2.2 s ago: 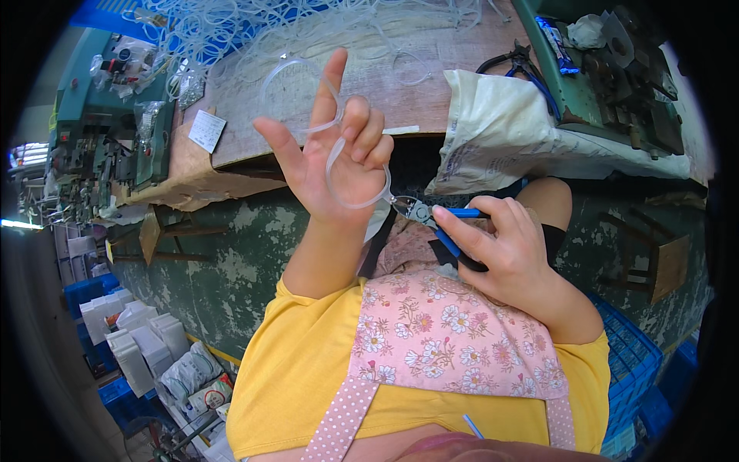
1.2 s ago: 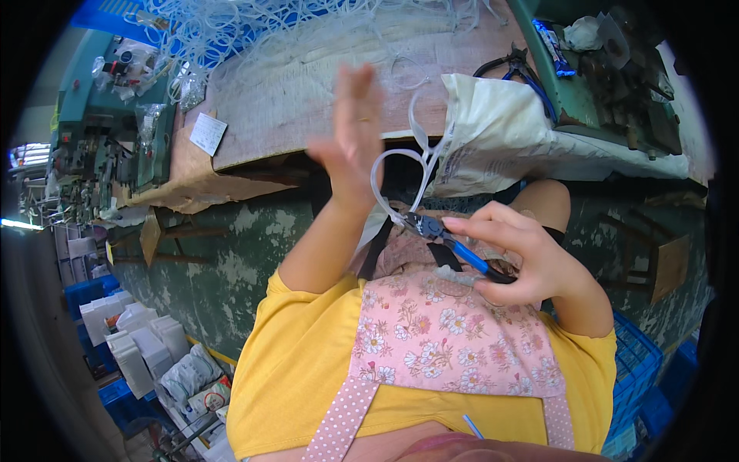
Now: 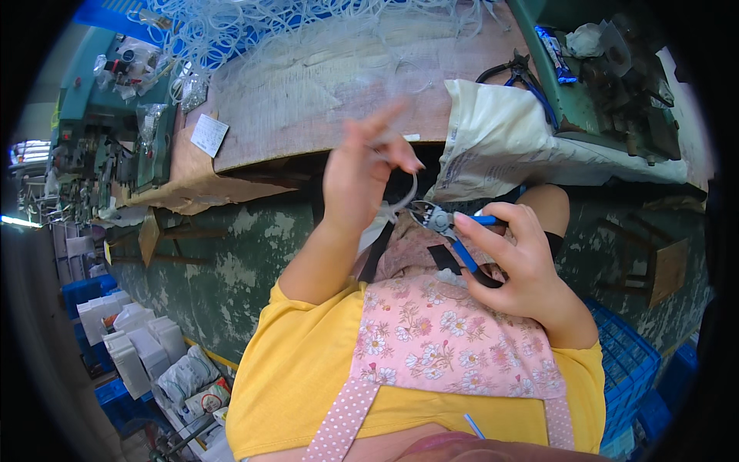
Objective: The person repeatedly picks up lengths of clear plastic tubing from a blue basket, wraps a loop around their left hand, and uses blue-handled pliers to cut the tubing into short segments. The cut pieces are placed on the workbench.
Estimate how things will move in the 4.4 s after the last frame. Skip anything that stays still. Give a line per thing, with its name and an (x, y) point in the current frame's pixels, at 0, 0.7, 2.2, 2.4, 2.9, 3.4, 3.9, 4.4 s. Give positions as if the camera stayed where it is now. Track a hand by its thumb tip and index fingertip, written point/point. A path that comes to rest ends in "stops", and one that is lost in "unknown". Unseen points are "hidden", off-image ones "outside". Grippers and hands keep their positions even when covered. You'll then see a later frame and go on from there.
blue-handled cutting pliers: (448, 225) (447, 235) (475, 169) (468, 174) (426, 228) (421, 242) (442, 207) (422, 227)
clear plastic double-loop piece: hidden (389, 84) (436, 182) (434, 214) (322, 144) (402, 153) (325, 141) (314, 156)
left hand: (348, 133)/(398, 109) (376, 103)/(387, 91) (431, 201)/(434, 145) (422, 198)/(458, 196) (254, 149)/(313, 101) (322, 125)/(396, 98) (331, 181)/(305, 106) (314, 199)/(289, 111)
right hand: (472, 270)/(454, 221) (468, 277)/(455, 227) (502, 249)/(452, 179) (503, 238)/(457, 168) (456, 262)/(427, 223) (462, 269)/(424, 233) (459, 256)/(441, 197) (454, 259)/(424, 223)

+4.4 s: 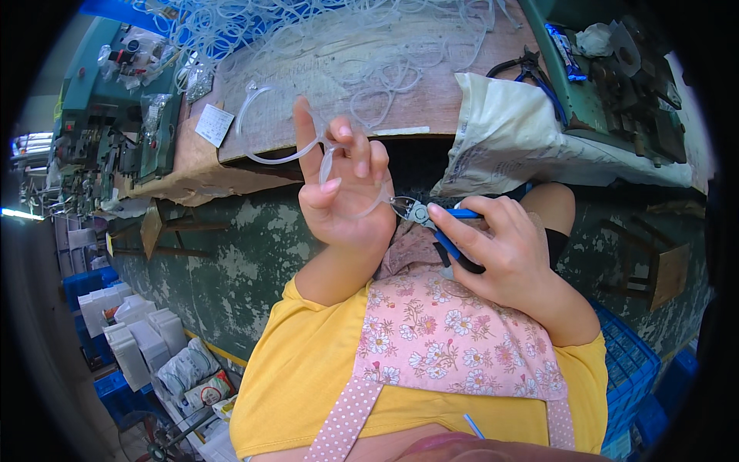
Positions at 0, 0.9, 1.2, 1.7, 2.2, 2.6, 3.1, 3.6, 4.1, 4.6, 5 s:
blue-handled cutting pliers: (432, 219) (438, 217) (433, 217) (431, 215) (502, 173) (490, 211) (503, 195) (476, 184) (439, 219) (501, 182) (446, 214)
clear plastic double-loop piece: (324, 143) (337, 126) (323, 131) (337, 123) (397, 108) (429, 174) hidden hidden hidden hidden hidden
clear plastic double-loop piece: hidden hidden hidden hidden hidden hidden (382, 67) (362, 91) (378, 119) (418, 142) (355, 120)
left hand: (324, 187)/(299, 98) (318, 172)/(311, 78) (313, 180)/(294, 84) (317, 170)/(316, 78) (363, 133)/(407, 68) (415, 187)/(424, 139) (408, 56)/(393, 37) (346, 81)/(359, 38) (337, 95)/(394, 61) (414, 180)/(375, 111) (329, 146)/(336, 70)
right hand: (463, 253)/(434, 215) (467, 248)/(440, 208) (463, 251)/(436, 213) (467, 240)/(433, 209) (490, 218)/(482, 166) (486, 241)/(477, 191) (497, 230)/(490, 178) (470, 242)/(478, 163) (467, 256)/(441, 217) (532, 273)/(477, 180) (469, 260)/(448, 210)

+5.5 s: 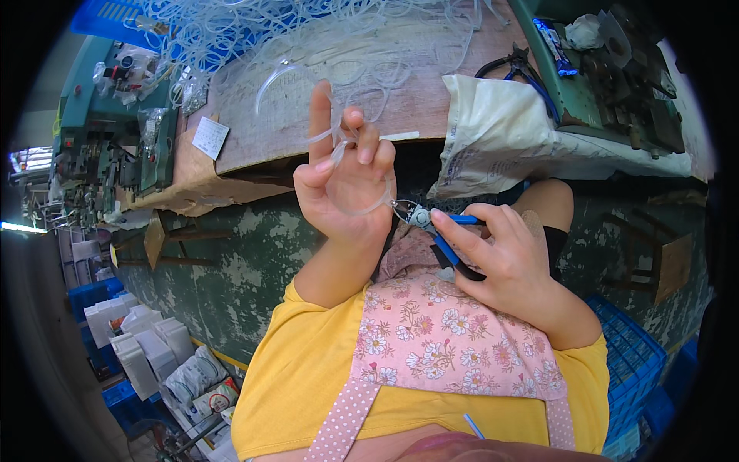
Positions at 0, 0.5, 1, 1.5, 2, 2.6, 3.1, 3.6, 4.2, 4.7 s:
blue-handled cutting pliers: (433, 223) (453, 214) (463, 214) (458, 87) stops
black-handled cutting pliers: (506, 60) (506, 60) (506, 60) (506, 60) (513, 61) (493, 11) (386, 96) (439, 88) (399, 221) (479, 344)
clear plastic double-loop piece: (338, 135) (396, 118) (415, 205) hidden hidden hidden hidden hidden hidden hidden
clear plastic double-loop piece: hidden hidden hidden hidden hidden hidden (371, 28) (297, 64) (392, 120) (346, 119)
left hand: (316, 165)/(319, 82) (360, 127)/(406, 73) (404, 169)/(418, 141) (360, 90)/(350, 74) (363, 82)/(359, 71) (335, 37)/(330, 4) (360, 44)/(363, 17) (302, 49)/(315, 38) (402, 137)/(438, 98) (351, 137)/(335, 94)
right hand: (465, 266)/(435, 219) (480, 238)/(456, 205) (476, 248)/(461, 202) (447, 104)/(462, 66) (537, 71)/(534, 69) (521, 24)/(526, 14) (397, 79)/(394, 68) (457, 76)/(459, 67) (433, 199)/(436, 181) (492, 349)/(473, 338)

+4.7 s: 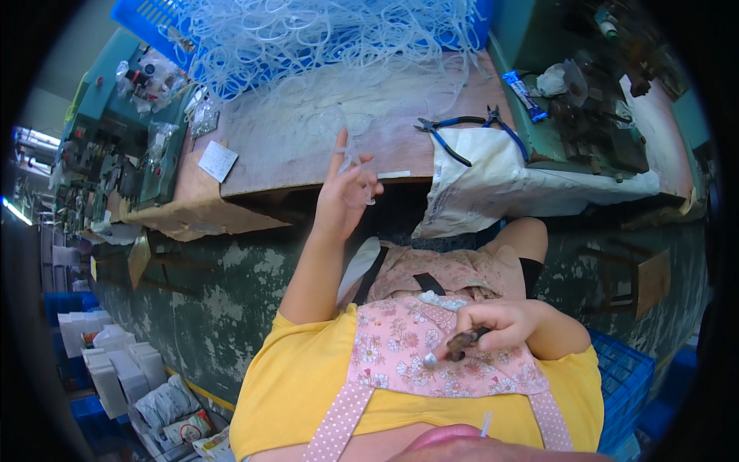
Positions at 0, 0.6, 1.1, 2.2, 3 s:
black-handled cutting pliers: (466, 341) (423, 247) (407, 241) (424, 262) (406, 245)
clear plastic double-loop piece: (350, 156) (325, 162) (316, 172) (380, 203) (321, 179)
left hand: (354, 171)/(342, 134) (308, 192)/(309, 130) (307, 206)/(299, 136) (409, 235)/(347, 159) (281, 172)/(334, 124)
right hand: (478, 347)/(460, 342) (441, 285)/(422, 225) (439, 277)/(405, 236) (460, 316)/(419, 245) (443, 272)/(408, 238)

